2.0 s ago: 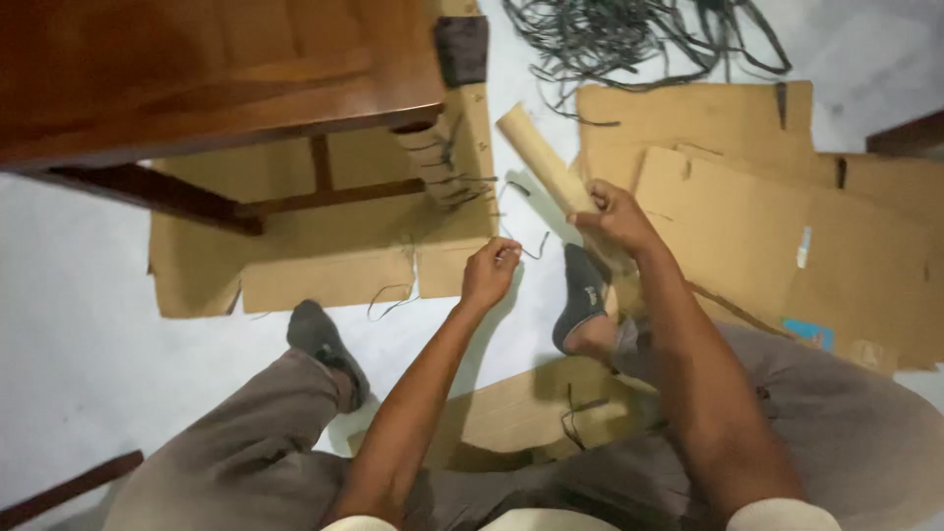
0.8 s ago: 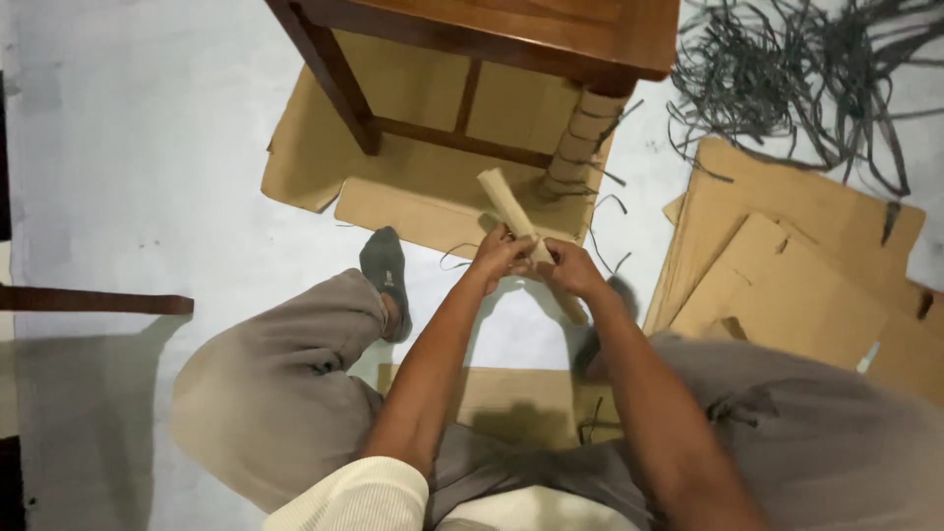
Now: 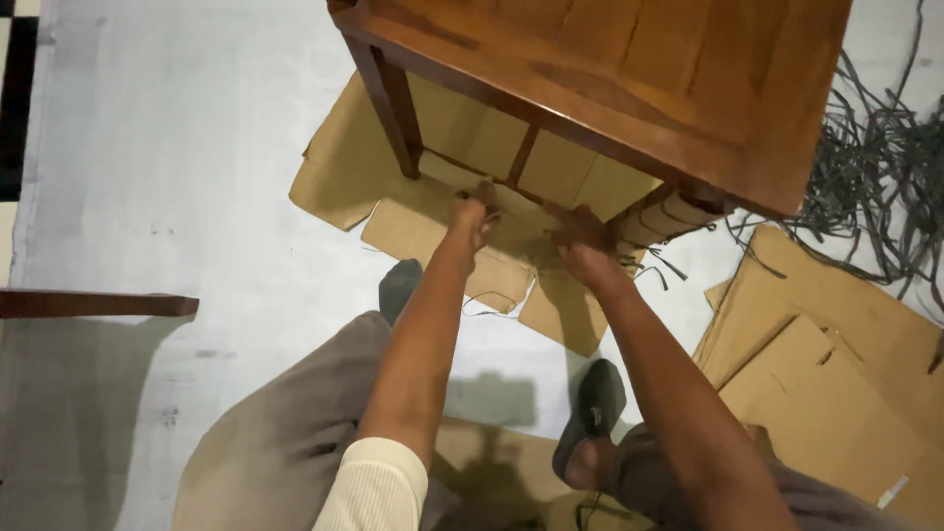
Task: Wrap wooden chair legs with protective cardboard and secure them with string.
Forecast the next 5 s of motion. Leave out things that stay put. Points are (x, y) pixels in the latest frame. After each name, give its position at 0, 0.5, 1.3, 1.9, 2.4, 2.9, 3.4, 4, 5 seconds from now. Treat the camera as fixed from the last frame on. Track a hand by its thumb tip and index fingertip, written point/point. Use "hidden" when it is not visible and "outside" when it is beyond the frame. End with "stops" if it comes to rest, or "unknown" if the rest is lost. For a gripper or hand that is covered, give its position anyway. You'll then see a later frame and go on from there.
black string piece: (659, 265) (659, 265) (659, 265) (659, 265) (659, 265) (659, 265) (636, 279) (590, 266) (580, 269)
left hand: (489, 177)/(487, 185) (485, 177)/(483, 184) (469, 182)/(465, 155) (476, 194)/(466, 167) (473, 201)/(456, 181) (491, 213)/(485, 162) (541, 238)/(551, 178) (576, 257)/(576, 243) (566, 235)/(558, 228)
right hand: (555, 237)/(548, 202) (546, 216)/(547, 196) (540, 217)/(549, 179) (551, 212)/(552, 185) (554, 215)/(547, 181) (574, 250)/(586, 224) (614, 301)/(625, 287) (596, 280)/(596, 269) (600, 255)/(599, 258)

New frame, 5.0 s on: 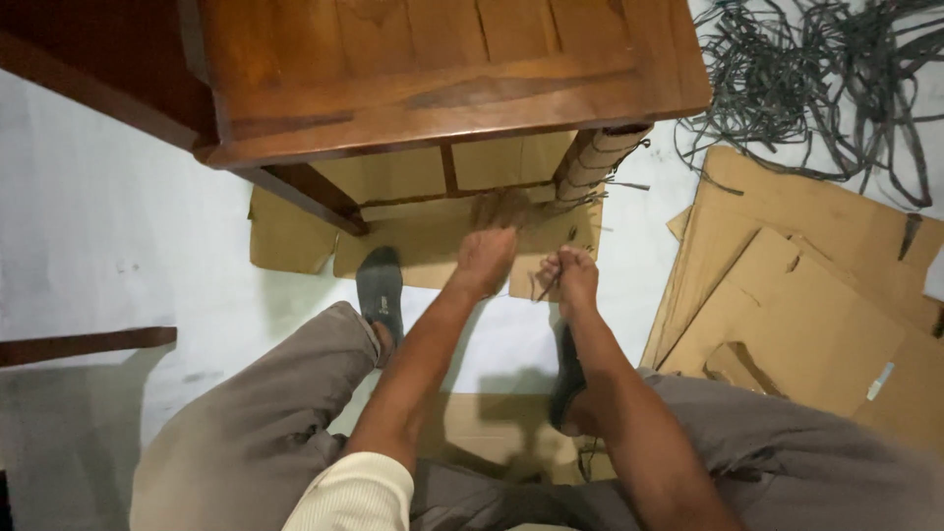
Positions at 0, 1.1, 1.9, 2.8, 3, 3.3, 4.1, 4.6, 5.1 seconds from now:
black string piece: (543, 268) (536, 211) (528, 200) (528, 184) (528, 186) (529, 189) (531, 197) stops
left hand: (520, 239)/(513, 234) (522, 210)/(506, 192) (533, 195)/(515, 176) (530, 193)/(512, 174) (527, 193)/(520, 186) (524, 197)/(523, 183) (528, 188)/(517, 177) (532, 185)/(521, 172) (412, 212)/(409, 200)
right hand: (561, 250)/(561, 253) (542, 216)/(539, 221) (534, 200)/(538, 209) (539, 192)/(539, 194) (541, 173)/(542, 171) (539, 179)/(540, 176) (535, 221)/(541, 215) (551, 222)/(548, 222) (541, 227)/(544, 226)

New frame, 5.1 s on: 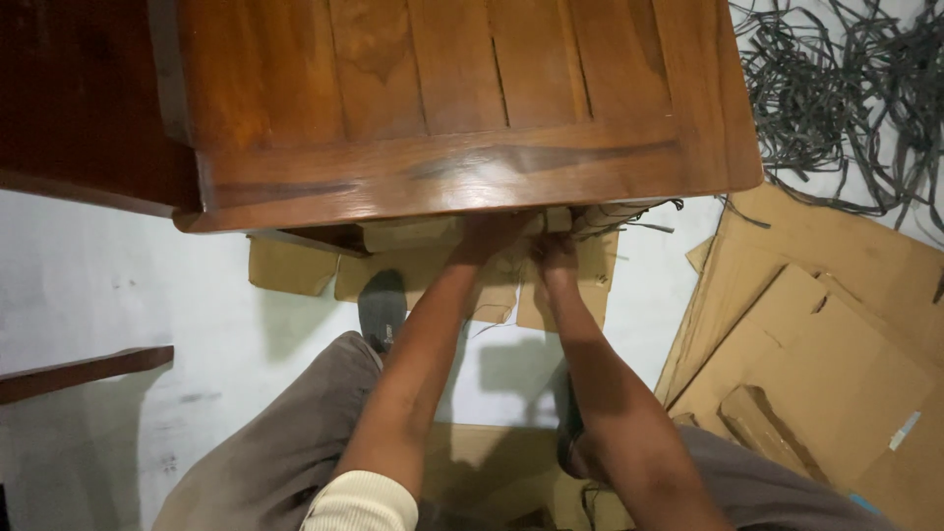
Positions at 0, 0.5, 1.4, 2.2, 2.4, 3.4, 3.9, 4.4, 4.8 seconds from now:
left hand: (409, 233)/(406, 218) (537, 216)/(535, 201) (542, 225)/(542, 216) (540, 227)/(539, 217) (536, 226)/(537, 216) (526, 211)/(523, 201) (534, 219)/(530, 208) (531, 211)/(524, 205) (529, 207)/(529, 200)
right hand: (547, 237)/(550, 236) (548, 239)/(548, 227) (539, 252)/(540, 230) (553, 234)/(567, 220) (553, 233)/(559, 225) (545, 236)/(544, 222) (544, 234)/(541, 219) (542, 242)/(544, 235) (542, 239)/(540, 233)

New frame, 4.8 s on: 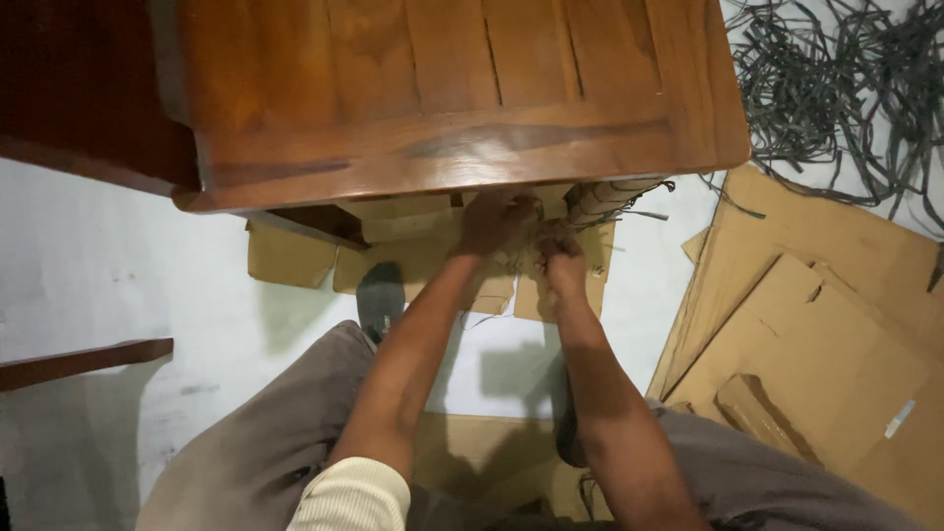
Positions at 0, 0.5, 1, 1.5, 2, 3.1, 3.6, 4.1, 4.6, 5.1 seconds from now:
right hand: (545, 237)/(543, 231) (552, 237)/(547, 228) (549, 232)/(546, 224) (551, 221)/(545, 213) (546, 222)/(549, 214) (546, 225)/(556, 210) (543, 222)/(546, 213) (548, 228)/(546, 217) (549, 231)/(544, 218) (548, 234)/(548, 226)

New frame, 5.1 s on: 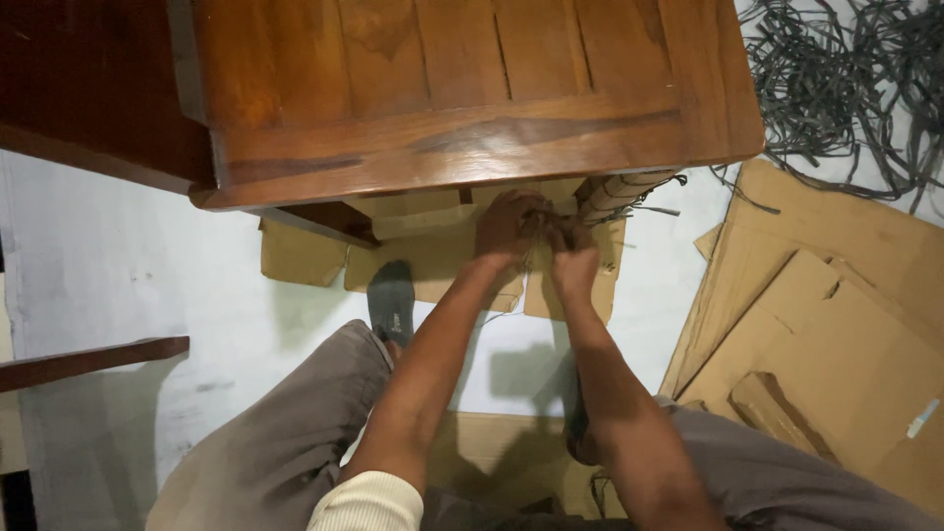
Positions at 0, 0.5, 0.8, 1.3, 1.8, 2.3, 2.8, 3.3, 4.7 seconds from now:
black string piece: (546, 215) (546, 220) (542, 223) (547, 221) (607, 217) stops
small bunch of black strings: hidden hidden hidden hidden hidden hidden (717, 190) (717, 190) (718, 157)
left hand: (537, 217)/(543, 205) (536, 215)/(542, 206) (538, 210)/(543, 199) (540, 246)/(542, 208) (587, 302)/(585, 269) (639, 330)/(642, 299) (613, 323)/(621, 289) (605, 344)/(602, 278) (623, 327)/(619, 264)
right hand: (553, 231)/(554, 223) (551, 242)/(555, 236) (549, 255)/(551, 253) (549, 295)/(547, 295) (621, 269)/(623, 259) (862, 265)/(870, 251) (801, 241)/(805, 229) (711, 247)/(718, 237) (716, 183)/(722, 172)

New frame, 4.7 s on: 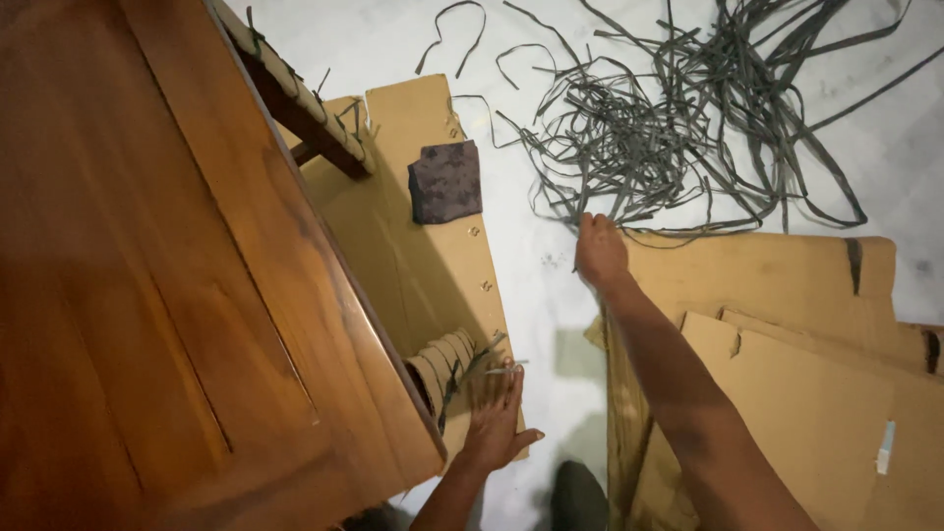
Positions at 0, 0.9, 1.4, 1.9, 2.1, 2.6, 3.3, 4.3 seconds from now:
small bunch of black strings: (578, 211) (598, 308) (604, 323) (601, 289) stops
black string piece: hidden hidden hidden (582, 383) (582, 383) (583, 380) (518, 450) (473, 434)
left hand: (543, 436)/(516, 367) (544, 416)/(533, 382) (546, 431)/(538, 408) (543, 437)/(534, 419) (543, 435)/(534, 417) (546, 429)/(539, 409) (497, 386)/(508, 384) (396, 383)/(417, 376)
right hand: (588, 236)/(589, 224) (625, 334)/(625, 328) (644, 367)/(649, 361) (615, 382)/(615, 378) (619, 378)/(620, 370) (608, 385)/(607, 381) (529, 463)/(526, 456) (482, 432)/(486, 437)

